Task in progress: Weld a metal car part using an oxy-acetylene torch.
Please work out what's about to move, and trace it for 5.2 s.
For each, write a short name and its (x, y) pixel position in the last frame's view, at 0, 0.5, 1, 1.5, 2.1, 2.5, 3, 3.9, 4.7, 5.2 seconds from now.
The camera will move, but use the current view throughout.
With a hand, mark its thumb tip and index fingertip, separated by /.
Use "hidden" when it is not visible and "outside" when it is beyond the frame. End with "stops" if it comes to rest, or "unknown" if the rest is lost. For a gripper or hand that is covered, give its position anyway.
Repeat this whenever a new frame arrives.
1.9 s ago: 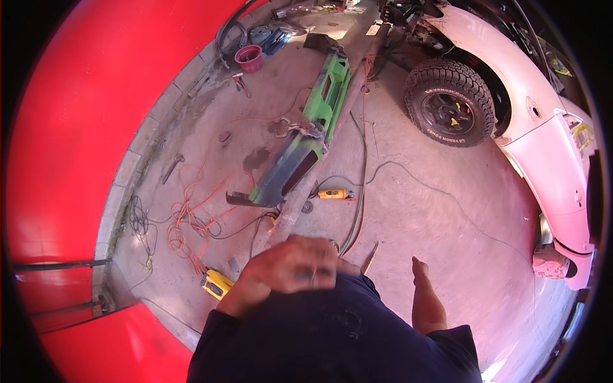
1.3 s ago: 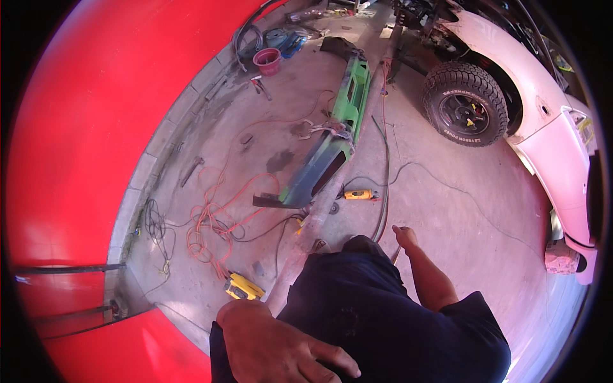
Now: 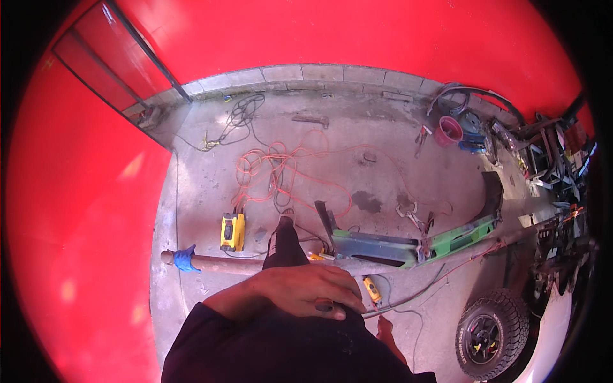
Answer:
small dark lighter: (324, 306) (284, 164) hidden hidden hidden hidden (460, 87) (487, 156) (461, 158) hidden
left hand: (343, 317)/(364, 308) (291, 166)/(306, 170) (244, 38)/(258, 39) outside/(309, 0) outside (443, 6)/(447, 9) (469, 85)/(469, 92) (486, 158)/(481, 161) (458, 159)/(456, 158) (435, 220)/(436, 224)
right hand: (378, 313)/(379, 320) (372, 281)/(371, 294) (356, 254)/(355, 268) (358, 215)/(356, 225) (332, 184)/(321, 190) (318, 157)/(310, 158) (367, 193)/(358, 196) (377, 134)/(368, 133) (370, 146)/(363, 145) (414, 126)/(403, 131)

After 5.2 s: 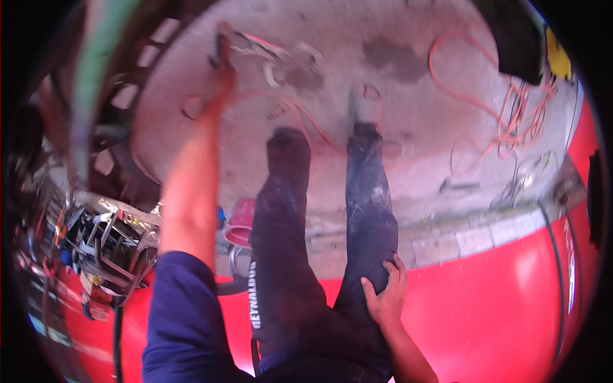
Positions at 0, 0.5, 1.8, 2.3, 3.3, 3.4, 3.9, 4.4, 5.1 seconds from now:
black welding clamp with orange cable: (222, 50) (235, 44) (234, 144) (248, 253) (199, 223) (193, 222) (322, 333) outside (504, 349)
left hand: (225, 77)/(219, 70) (242, 51)/(245, 42) (247, 160)/(248, 153) (257, 263)/(255, 255) (203, 237)/(199, 231) (198, 236)/(194, 229) (335, 360)/(333, 346) outside (494, 378)/(498, 370)
right hand: (365, 283)/(385, 263) (365, 297)/(387, 285) (401, 266)/(420, 252) (455, 256)/(472, 239) (449, 281)/(462, 269) (446, 284)/(457, 273) (405, 291)/(406, 287) (342, 275)/(338, 271) (376, 285)/(371, 278)

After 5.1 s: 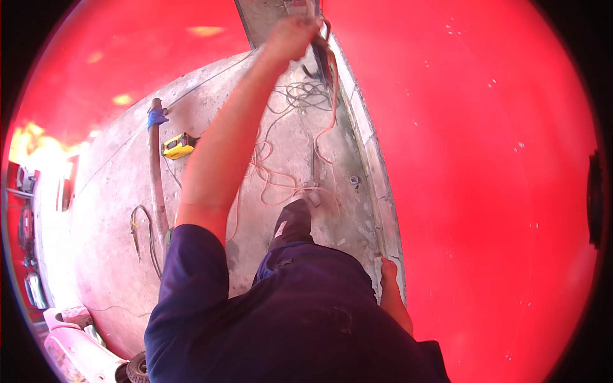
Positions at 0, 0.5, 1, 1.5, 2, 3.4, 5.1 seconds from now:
black welding clamp with orange cable: (321, 56) (321, 92) (322, 112) stops
left hand: (326, 24)/(321, 35) (342, 111)/(341, 111) (300, 127)/(301, 127) (222, 124)/(221, 128) (244, 93)/(243, 96) (276, 47)/(275, 52) (281, 43)/(280, 48)
right hand: (384, 258)/(383, 261) (388, 263)/(389, 265) (377, 225)/(374, 227) (358, 106)/(363, 113) (340, 57)/(342, 63) outside outside

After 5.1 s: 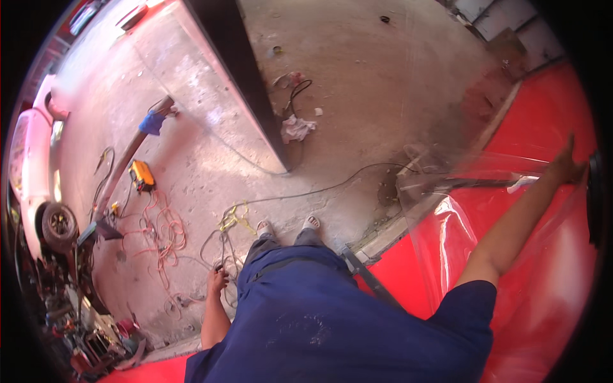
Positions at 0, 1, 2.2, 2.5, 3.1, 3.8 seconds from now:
metal-framed clear plastic door: (498, 235) (472, 59) hidden hidden hidden hidden
left hand: (223, 269)/(223, 265) (221, 258)/(221, 254) (156, 210)/(161, 212) (161, 180)/(167, 183) (117, 109)/(119, 111) (129, 93)/(132, 95)
right hand: (567, 129)/(579, 154) (410, 118)/(437, 112) (186, 97)/(193, 96) (177, 93)/(183, 95) (198, 70)/(202, 72) (154, 30)/(159, 32)

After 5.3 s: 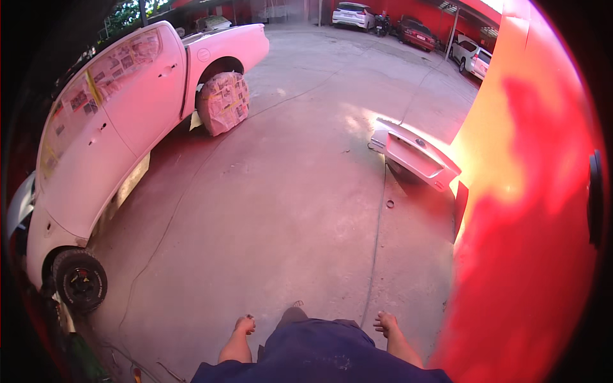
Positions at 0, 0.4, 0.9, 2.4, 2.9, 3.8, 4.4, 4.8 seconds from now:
left hand: (251, 322)/(252, 324) (255, 205)/(255, 205) (258, 205)/(259, 207) (283, 97)/(284, 99) (277, 116)/(276, 119) (279, 99)/(279, 101) (279, 94)/(277, 97) (314, 122)/(316, 123)
right hand: (378, 314)/(378, 315) (366, 287)/(366, 293) (354, 157)/(354, 162) (334, 135)/(332, 142) (336, 114)/(336, 118) (338, 97)/(338, 100) (340, 89)/(342, 92) (294, 83)/(294, 86)

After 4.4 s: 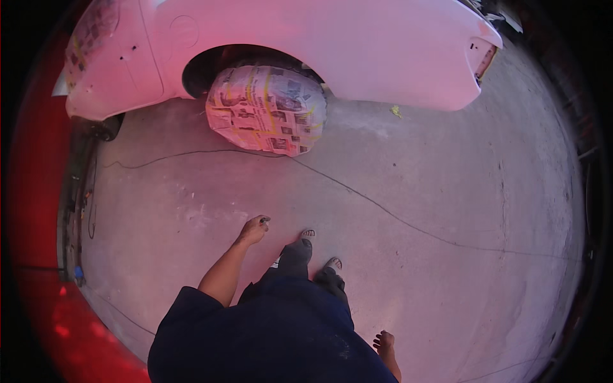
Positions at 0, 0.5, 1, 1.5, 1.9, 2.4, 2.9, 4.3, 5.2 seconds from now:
left hand: (265, 224)/(267, 220) (241, 302)/(243, 303) (200, 261)/(202, 261) (194, 265)/(195, 266) (173, 253)/(176, 253) (116, 240)/(118, 241) (122, 240)/(126, 241) (87, 240)/(90, 241) (76, 255)/(78, 256)
right hand: (381, 329)/(379, 330) (371, 222)/(372, 221) (294, 192)/(298, 192) (249, 161)/(252, 164) (184, 140)/(186, 143) (173, 162)/(174, 163) (106, 159)/(109, 160) (81, 184)/(84, 184) (72, 211)/(73, 212)

